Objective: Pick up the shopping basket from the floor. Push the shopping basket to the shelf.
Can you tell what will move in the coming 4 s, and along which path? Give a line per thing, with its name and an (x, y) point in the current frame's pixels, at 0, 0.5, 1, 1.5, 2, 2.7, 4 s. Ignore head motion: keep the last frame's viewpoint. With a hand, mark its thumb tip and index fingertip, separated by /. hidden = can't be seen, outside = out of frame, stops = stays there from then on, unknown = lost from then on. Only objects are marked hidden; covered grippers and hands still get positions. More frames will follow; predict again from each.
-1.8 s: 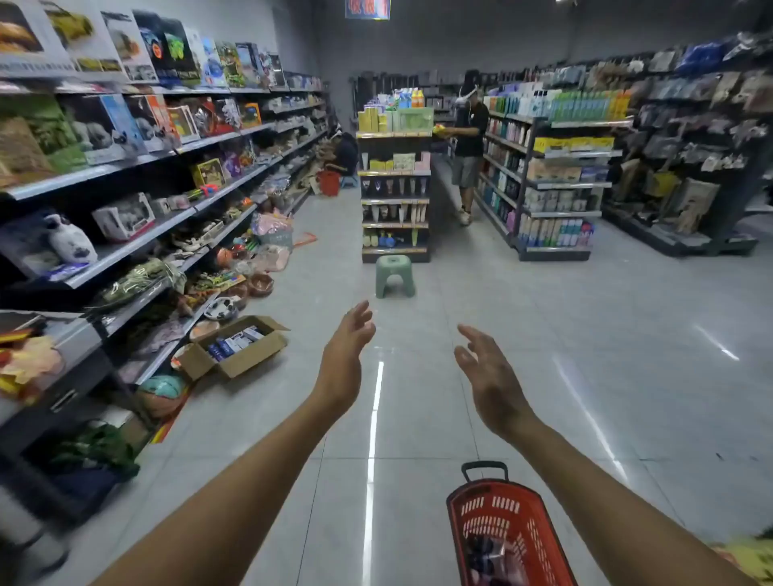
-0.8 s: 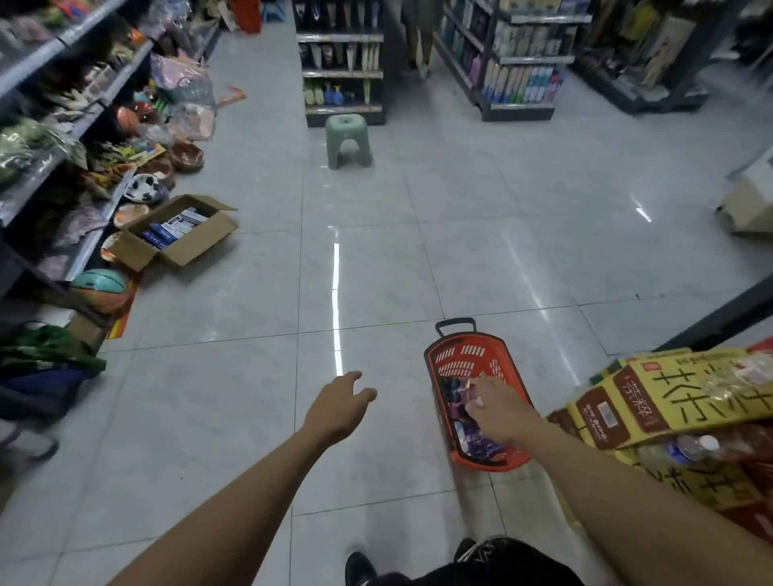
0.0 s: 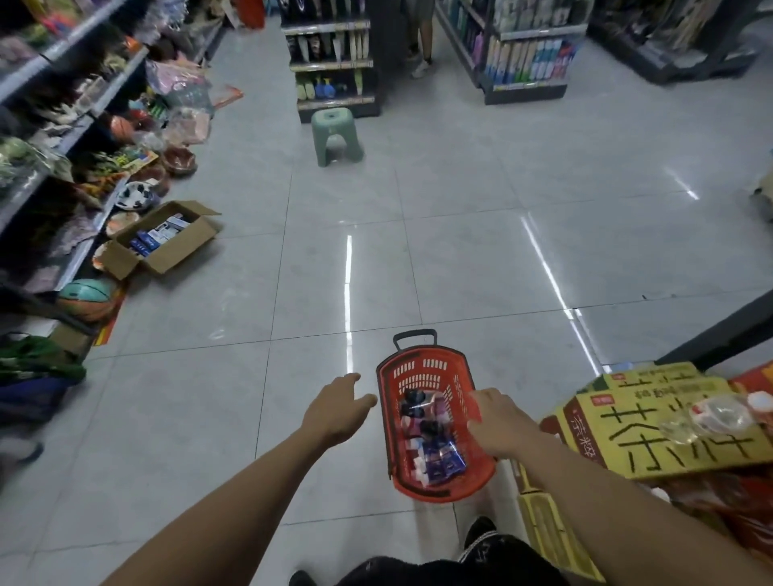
red shopping basket: (432, 420) (432, 420) (432, 420) (432, 420) (427, 406) (433, 394) (421, 313)
left hand: (374, 393)/(357, 372) (438, 372)/(404, 364) (421, 374)/(396, 374) (412, 405)/(402, 407) (397, 410)/(386, 413) (391, 387)/(381, 389) (357, 282)/(340, 291)
right hand: (468, 420)/(470, 399) (517, 391)/(514, 377) (502, 383)/(504, 374) (479, 397)/(484, 396) (463, 404)/(474, 404) (473, 375)/(488, 377) (473, 279)/(494, 278)

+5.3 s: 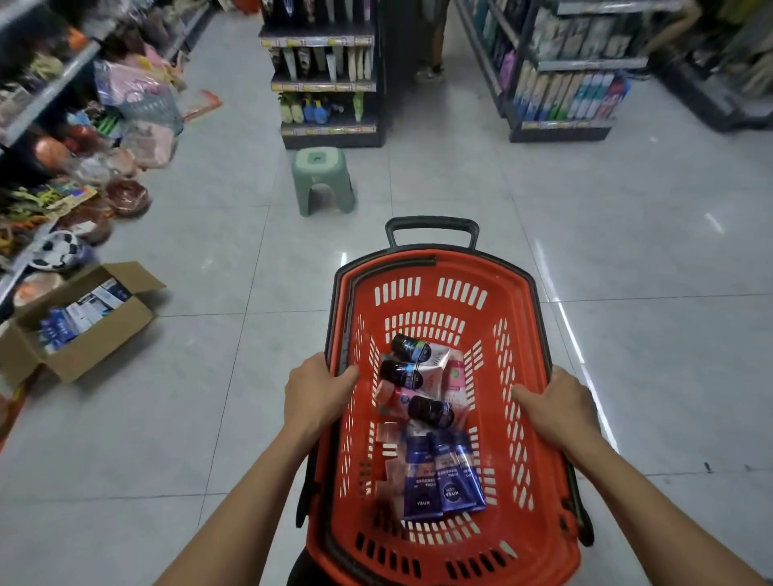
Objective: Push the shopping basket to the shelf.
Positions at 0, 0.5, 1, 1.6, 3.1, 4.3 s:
red shopping basket: (438, 417) (402, 288) (435, 190) (437, 135) (427, 27) (350, 1)
left hand: (363, 357)/(343, 361) (337, 243)/(324, 253) (384, 149)/(367, 163) (394, 101)/(380, 111) (392, 8)/(385, 15) outside/(314, 2)
right hand: (510, 381)/(536, 379) (461, 256)/(482, 260) (480, 160)/(497, 166) (477, 110)/(492, 117) (452, 10)/(461, 13) outside

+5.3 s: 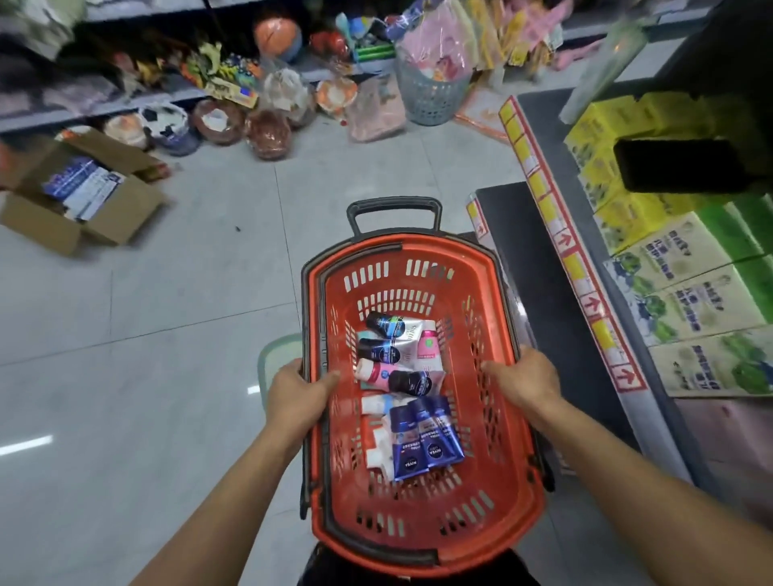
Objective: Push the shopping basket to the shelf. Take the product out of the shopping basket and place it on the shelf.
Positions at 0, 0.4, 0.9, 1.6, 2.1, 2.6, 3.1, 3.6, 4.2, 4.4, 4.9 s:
red shopping basket: (417, 399) (412, 377) (414, 370) (412, 365) (410, 375) stops
left hand: (344, 364)/(332, 361) (366, 368)/(347, 359) (374, 374)/(373, 360) (376, 368)/(359, 362) (373, 346)/(366, 347) (359, 337)/(342, 315) (305, 330)/(303, 295) (204, 334)/(225, 291) (360, 335)/(362, 308) (426, 332)/(428, 311) (483, 330)/(481, 307)
right hand: (482, 360)/(502, 363) (458, 364)/(459, 360) (450, 363)/(454, 357) (441, 363)/(460, 361) (418, 343)/(423, 344) (414, 335)/(417, 335) (408, 340)/(417, 329) (324, 373)/(354, 354) (415, 365)/(439, 347) (468, 353)/(489, 351) (527, 365)/(539, 367)

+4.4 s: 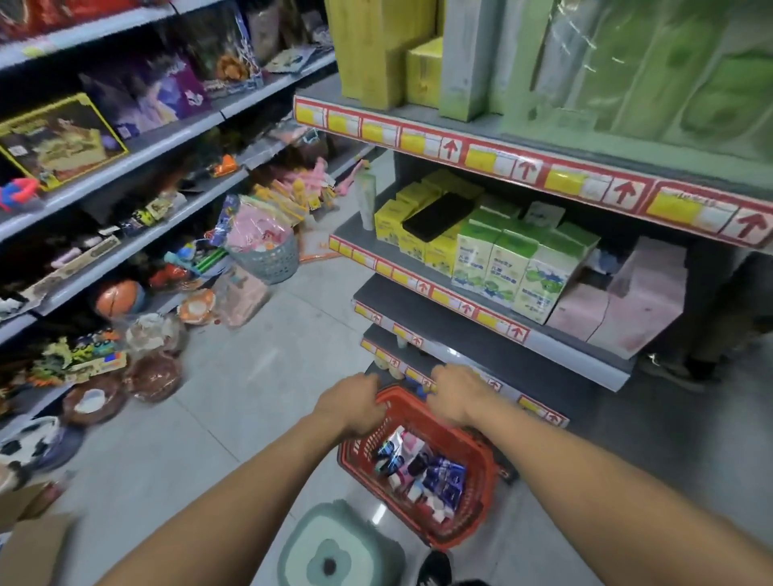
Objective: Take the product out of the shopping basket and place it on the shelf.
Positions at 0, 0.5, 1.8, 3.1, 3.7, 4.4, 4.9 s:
left hand: (390, 400)/(381, 388) (422, 371)/(410, 359) (385, 339)/(386, 337) (393, 431)/(391, 430) (384, 447)/(388, 441) (393, 438)/(393, 438) (387, 448)/(387, 432)
right hand: (426, 392)/(437, 381) (464, 369)/(473, 366) (432, 359)/(448, 356) (427, 460)/(432, 460) (422, 475)/(432, 470) (426, 468)/(433, 467) (429, 490)/(425, 499)

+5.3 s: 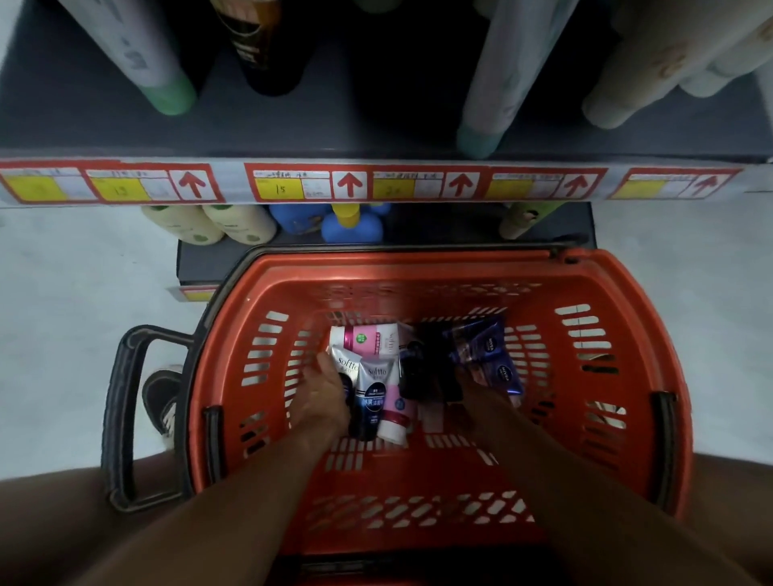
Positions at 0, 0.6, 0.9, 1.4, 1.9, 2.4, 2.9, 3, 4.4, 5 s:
silver and black Softto tube: (344, 375) (340, 368) (352, 348) (355, 358) hidden hidden hidden hidden hidden hidden
blue Nivea Men tube: (493, 377) (499, 361) (501, 364) (519, 406) hidden hidden hidden hidden hidden hidden
left hand: (338, 410)/(323, 360) (365, 385)/(317, 358) (378, 380)/(331, 346) (394, 406)/(317, 355) unknown
right hand: (448, 360)/(458, 382) (457, 383)/(463, 387) (460, 383)/(481, 377) (452, 389)/(506, 367) unknown

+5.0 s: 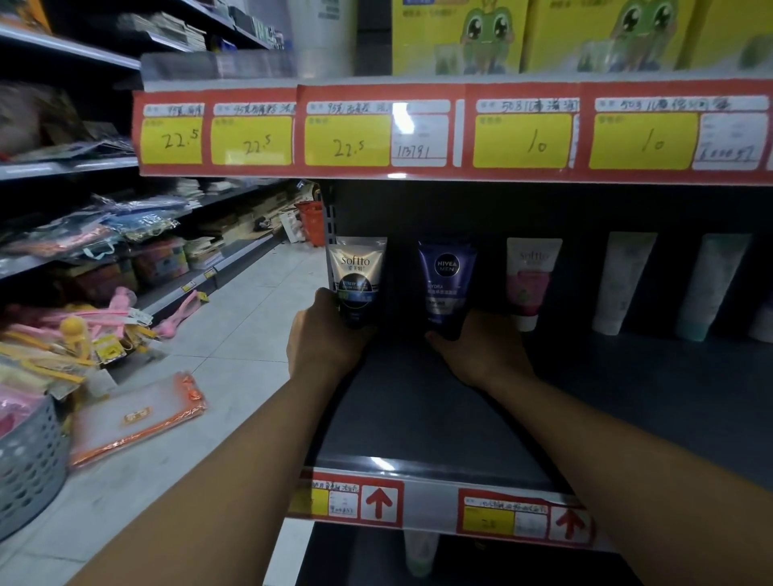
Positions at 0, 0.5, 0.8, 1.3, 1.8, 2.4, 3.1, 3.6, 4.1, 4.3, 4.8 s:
left hand: (376, 316)/(341, 303) (373, 319)/(338, 303) (378, 328)/(324, 293) (381, 387)/(359, 339) (521, 533)/(513, 460) outside outside outside outside outside outside
right hand: (425, 330)/(454, 330) (427, 333)/(454, 332) (426, 337)/(453, 324) (498, 389)/(502, 361) (704, 584)/(679, 533) outside outside outside outside outside outside

